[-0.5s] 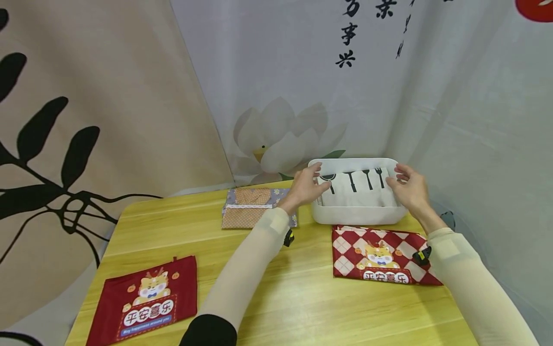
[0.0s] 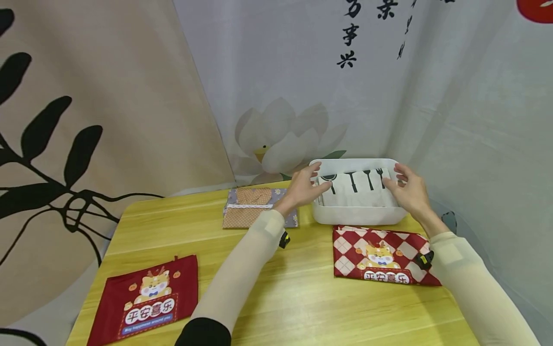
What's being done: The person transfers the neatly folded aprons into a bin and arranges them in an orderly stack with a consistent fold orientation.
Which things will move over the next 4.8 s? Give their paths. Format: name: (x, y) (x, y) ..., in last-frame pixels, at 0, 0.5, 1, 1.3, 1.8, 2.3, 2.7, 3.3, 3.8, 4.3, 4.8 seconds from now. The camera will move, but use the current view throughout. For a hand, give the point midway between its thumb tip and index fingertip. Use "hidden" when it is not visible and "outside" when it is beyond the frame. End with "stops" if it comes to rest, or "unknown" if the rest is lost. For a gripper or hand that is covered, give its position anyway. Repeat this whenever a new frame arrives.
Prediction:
left hand: (320, 172) (312, 174) (301, 178) (295, 180) (284, 185) (276, 192) (265, 198) (249, 206) (232, 213) (220, 217) unknown
right hand: (385, 171) (372, 172) (359, 175) (353, 178) (343, 180) (334, 183) (325, 187) (313, 190) (302, 192) (291, 195) (282, 199)

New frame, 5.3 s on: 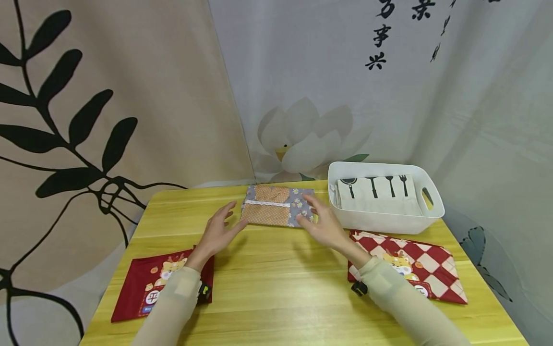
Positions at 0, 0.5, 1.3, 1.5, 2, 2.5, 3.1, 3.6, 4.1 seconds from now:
left hand: (237, 210) (241, 206) (248, 199) (248, 197) (250, 196) (250, 197) (246, 204) (247, 208) (247, 209)

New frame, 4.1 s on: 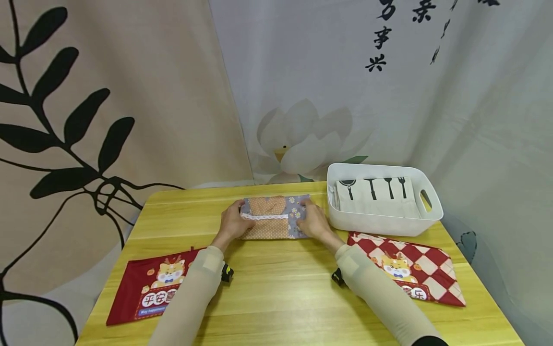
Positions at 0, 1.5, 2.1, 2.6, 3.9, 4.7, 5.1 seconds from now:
purple floral and orange dotted apron: (275, 217) (273, 222) (267, 216) (262, 210) (265, 202) (274, 195) (281, 193)
left hand: (245, 211) (241, 214) (234, 209) (228, 205) (228, 198) (236, 189) (242, 187)
right hand: (294, 211) (293, 213) (289, 208) (288, 200) (295, 192) (306, 187) (313, 186)

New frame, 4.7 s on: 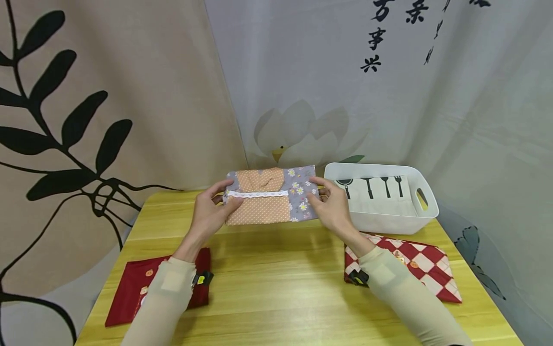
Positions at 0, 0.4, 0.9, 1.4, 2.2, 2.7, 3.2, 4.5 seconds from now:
purple floral and orange dotted apron: (271, 195) (278, 193) (288, 190) (299, 188) (323, 185) (333, 184) (342, 184) (360, 184)
left hand: (234, 190) (239, 187) (249, 184) (261, 181) (282, 175) (292, 173) (300, 174) (318, 173)
right hand: (303, 187) (311, 185) (320, 182) (332, 181) (356, 180) (368, 180) (376, 180) (395, 181)

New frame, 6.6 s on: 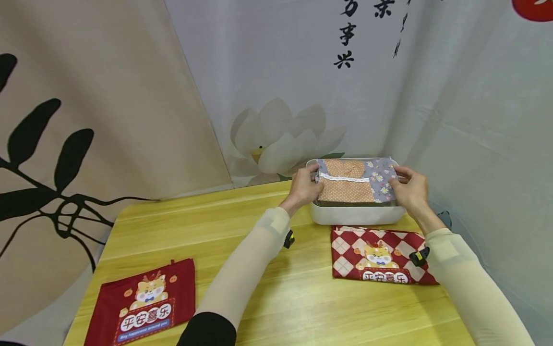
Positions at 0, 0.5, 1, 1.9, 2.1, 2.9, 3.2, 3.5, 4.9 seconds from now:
purple floral and orange dotted apron: (356, 180) (357, 180) (356, 183) (353, 190) stops
left hand: (315, 174) (317, 174) (319, 175) (322, 170) (322, 170) (327, 179) (327, 187) (323, 193) (340, 235)
right hand: (386, 173) (389, 173) (389, 172) (384, 169) (382, 170) (382, 177) (384, 184) (385, 189) (402, 212)

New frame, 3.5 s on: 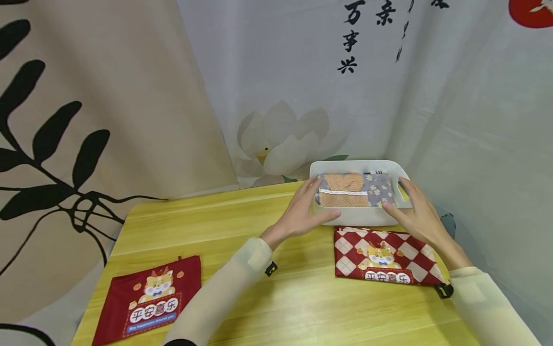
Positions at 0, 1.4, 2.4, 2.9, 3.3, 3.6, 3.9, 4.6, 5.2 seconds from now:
left hand: (326, 193) (343, 234) (344, 243) (343, 247) (345, 250) (347, 252) (346, 253) (346, 254) (339, 249)
right hand: (387, 190) (403, 212) (412, 233) (411, 240) (409, 247) stops

